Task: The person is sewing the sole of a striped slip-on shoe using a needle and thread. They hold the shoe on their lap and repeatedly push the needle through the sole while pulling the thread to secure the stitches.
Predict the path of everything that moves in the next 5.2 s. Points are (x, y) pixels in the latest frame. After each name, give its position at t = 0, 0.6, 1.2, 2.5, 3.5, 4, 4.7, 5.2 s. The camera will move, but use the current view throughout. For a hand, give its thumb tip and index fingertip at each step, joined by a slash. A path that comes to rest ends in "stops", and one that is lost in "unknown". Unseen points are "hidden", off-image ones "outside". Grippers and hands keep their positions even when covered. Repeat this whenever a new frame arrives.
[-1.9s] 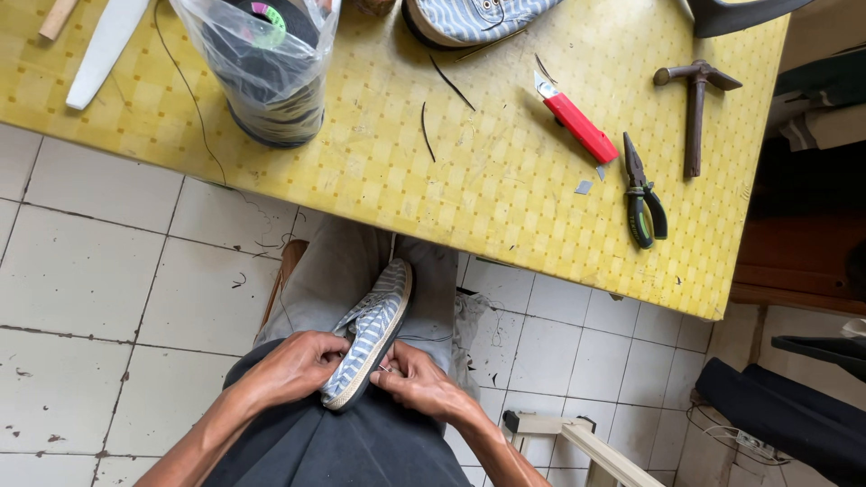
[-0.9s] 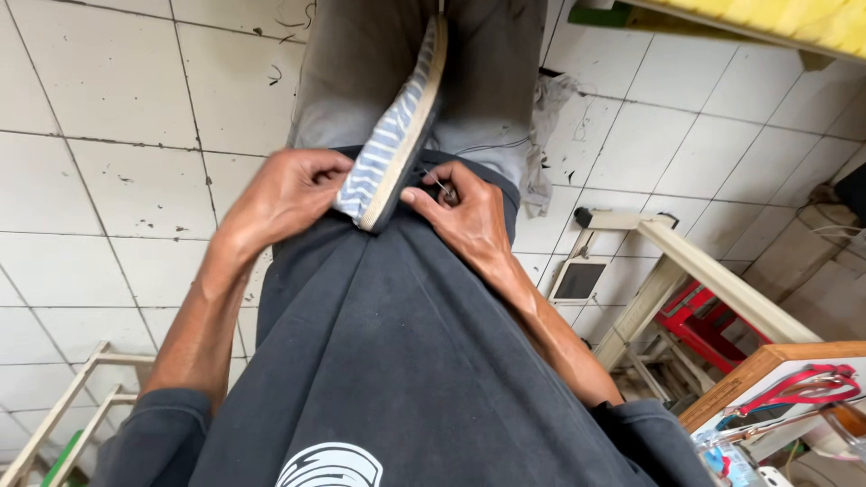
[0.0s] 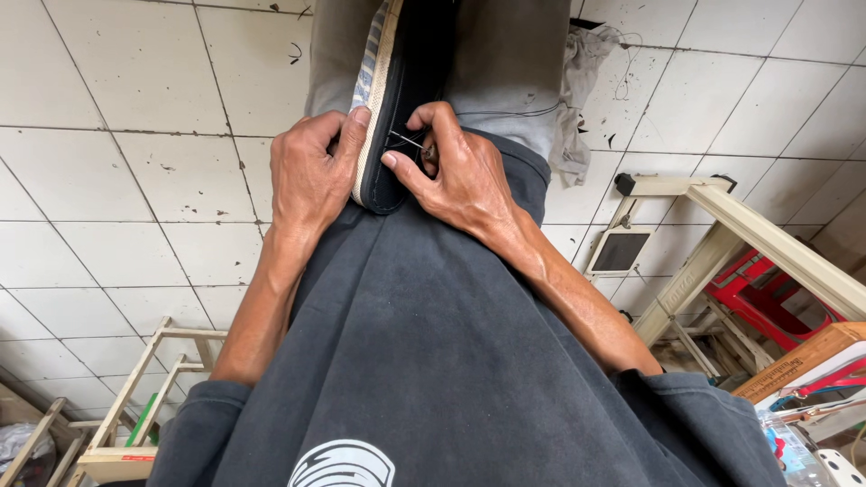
striped canvas shoe with black sole: (401, 88) (396, 95) (397, 100) (402, 108) stops
stitching awl needle: (421, 147) (472, 107) (413, 133) (443, 177) (479, 157) (428, 161) (424, 160) hidden
black sewing thread: (398, 145) (401, 137) (393, 144) (406, 153) (402, 153) (402, 153) (409, 155) (484, 119)
left hand: (360, 107)/(352, 158) (354, 108)/(327, 155) (357, 114)/(332, 155) (369, 116)/(343, 160) stops
right hand: (390, 163)/(412, 127) (478, 121)/(473, 111) (420, 142)/(414, 129) (428, 174)/(444, 189) (477, 159)/(477, 153) (432, 165)/(434, 161) (428, 164)/(428, 160) (597, 84)/(607, 86)

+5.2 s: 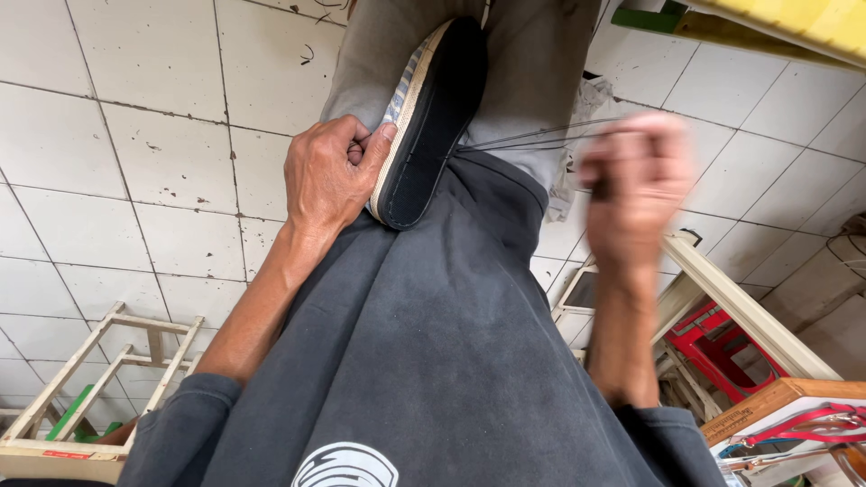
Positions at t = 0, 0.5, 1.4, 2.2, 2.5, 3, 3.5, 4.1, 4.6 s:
striped canvas shoe with black sole: (428, 122) (436, 126) (425, 124) (416, 117) (400, 109) (392, 102) (393, 89) (412, 101) (440, 128)
stitching awl needle: hidden hidden (458, 147) (448, 140) (436, 123) (419, 117) (409, 117) (428, 133) (481, 172)
black sewing thread: (507, 142) (431, 173) (428, 159) (411, 149) hidden hidden hidden hidden hidden
left hand: (393, 129)/(364, 157) (397, 135)/(370, 159) (389, 133)/(373, 149) (324, 155)/(314, 179) (265, 74)/(287, 88) (299, 0)/(309, 53) (307, 16)/(300, 33) (310, 25)/(317, 50) (410, 170)/(400, 175)
right hand: (617, 126)/(625, 129) (844, 305)/(844, 291) (445, 149)/(447, 178) (425, 142)/(420, 135) (398, 120)/(401, 116) (385, 117)/(388, 113) (382, 108)/(382, 106) (398, 127)/(396, 121) (450, 164)/(447, 160)

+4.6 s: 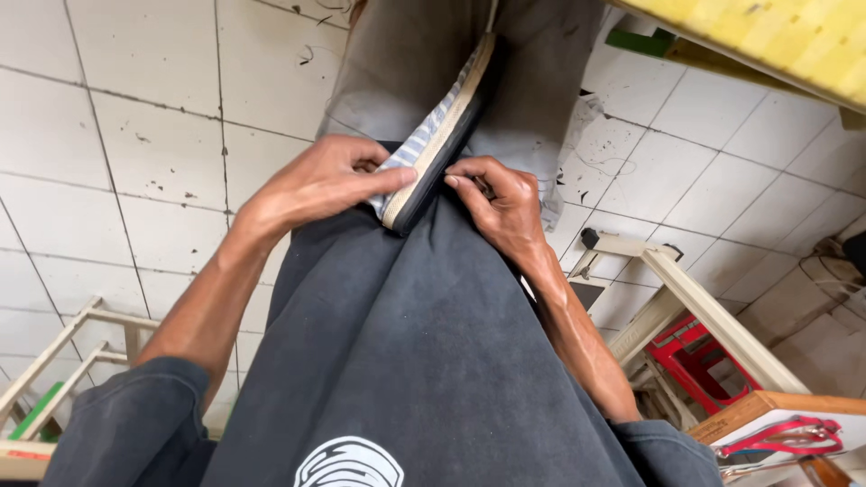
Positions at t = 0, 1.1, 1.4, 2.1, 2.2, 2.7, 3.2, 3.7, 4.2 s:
striped canvas shoe with black sole: (438, 138) (434, 140) (394, 112) (387, 107) stops
stitching awl needle: (476, 183) (473, 193) (450, 180) (389, 145) stops
black sewing thread: hidden hidden (413, 167) (375, 149) (375, 149) hidden hidden hidden hidden
left hand: (407, 177)/(397, 182) (438, 192)/(431, 171) (369, 180)/(377, 151) (356, 163)/(361, 136) (355, 164)/(360, 136) (355, 162)/(358, 138) stops
right hand: (446, 174)/(444, 170) (443, 183)/(443, 179) (462, 165)/(469, 142) (401, 175)/(388, 140) (400, 171)/(387, 137) (398, 166)/(384, 136) (403, 158)/(384, 131) stops

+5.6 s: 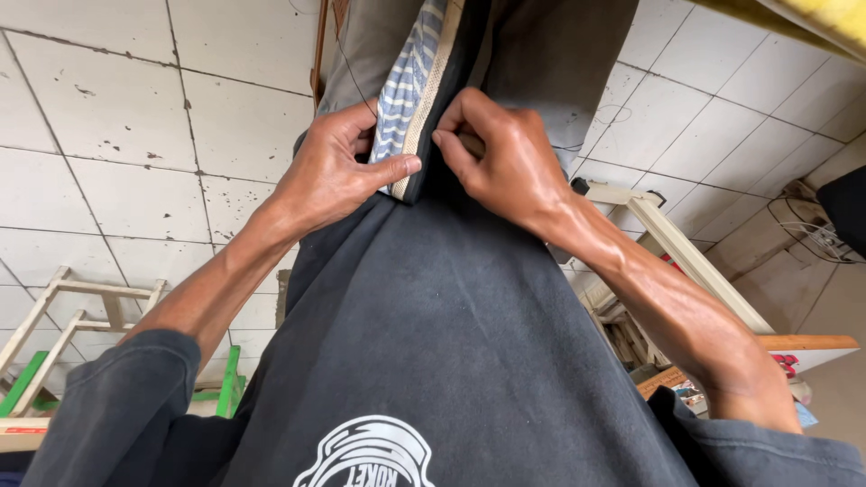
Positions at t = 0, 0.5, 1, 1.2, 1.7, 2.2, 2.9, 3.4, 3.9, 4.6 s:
striped canvas shoe with black sole: (426, 88) (565, 102) (552, 91) (549, 87) (555, 83) (516, 101) (489, 105) (500, 111) (499, 103) (480, 106)
stitching awl needle: (463, 138) hidden hidden hidden hidden hidden (509, 151) (511, 169) (517, 158) (511, 155)
black sewing thread: hidden hidden hidden hidden hidden hidden hidden (544, 144) (551, 137) (569, 151)
left hand: (421, 162)/(425, 106) (552, 155)/(562, 107) (484, 156)/(493, 127) (474, 149)/(467, 145) (577, 126)/(569, 133) (486, 107)/(494, 102) (473, 143)/(451, 153) (454, 139)/(442, 152) (494, 144)/(486, 163) (457, 113)/(428, 144)
right hand: (443, 134)/(453, 139) (576, 147)/(582, 142) (566, 150)/(568, 142) (565, 148)/(567, 138) (573, 140)/(575, 124) (525, 157)/(524, 140) (481, 166)/(492, 165) (482, 171)/(484, 166) (484, 160)/(499, 160) (479, 153)/(522, 83)

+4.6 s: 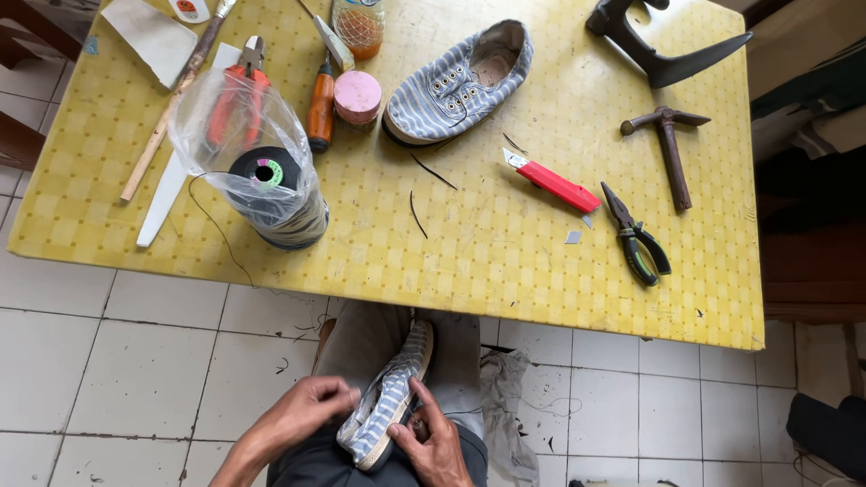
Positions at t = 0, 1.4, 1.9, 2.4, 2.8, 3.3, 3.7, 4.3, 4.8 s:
striped canvas shoe with black sole: (387, 395) (353, 397) (358, 395) stops
stitching awl needle: (415, 423) (391, 427) (396, 437) (390, 441) (385, 426) (370, 424) (367, 431) (372, 422) (469, 456)
black sewing thread: (453, 413) hidden (363, 425) (360, 426) (361, 425) (358, 423) (359, 424) (362, 421) (402, 395)
left hand: (361, 394)/(345, 415) (328, 402)/(314, 430) (324, 406)/(310, 440) (327, 403)/(310, 437) (329, 402)/(312, 436) (330, 402)/(313, 434) (328, 401)/(315, 432) (326, 401)/(316, 431) (334, 401)/(326, 435)
right hand: (391, 425)/(411, 377) (378, 428)/(375, 430) (388, 455)/(391, 414) (394, 449)/(390, 439) (388, 436)/(385, 428) (376, 431)/(373, 424) (373, 438)/(369, 431) (378, 431)/(375, 424) (428, 401)/(430, 390)

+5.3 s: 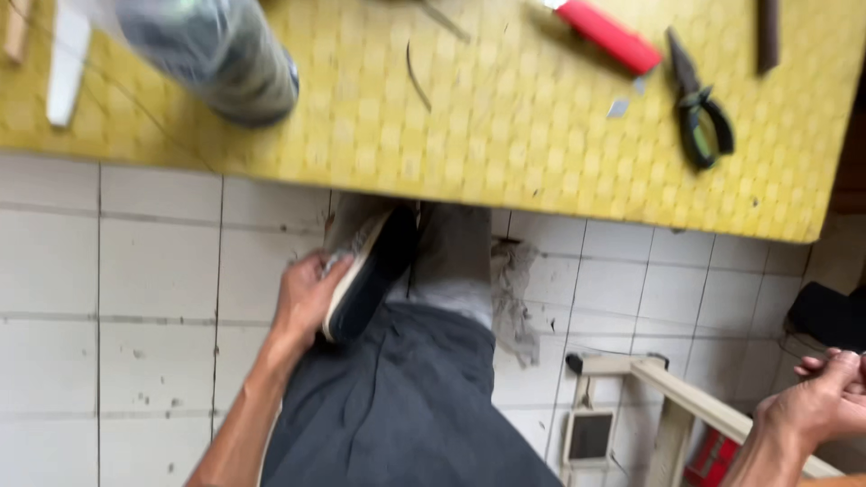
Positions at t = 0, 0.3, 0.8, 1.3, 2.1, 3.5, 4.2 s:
striped canvas shoe with black sole: (368, 271) (362, 267) (369, 290) (361, 288) (338, 282) (340, 272) (351, 284)
stitching awl needle: (546, 356) (575, 364) (398, 290) (415, 301) (363, 273) (349, 271) (370, 272)
black sewing thread: (398, 296) (389, 302) (375, 313) (374, 307) (281, 292) hidden hidden
left hand: (348, 257)/(341, 274) (336, 254)/(337, 266) (350, 293)/(347, 306) (340, 292)/(331, 316) (293, 301)/(287, 325) (302, 230)/(294, 247) (283, 257)/(271, 265)
right hand: (852, 358)/(852, 356) (575, 365)/(575, 356) (397, 288)/(387, 284) (393, 317)/(392, 316) (336, 272)/(339, 271) (330, 268)/(330, 267) (346, 274)/(348, 274)

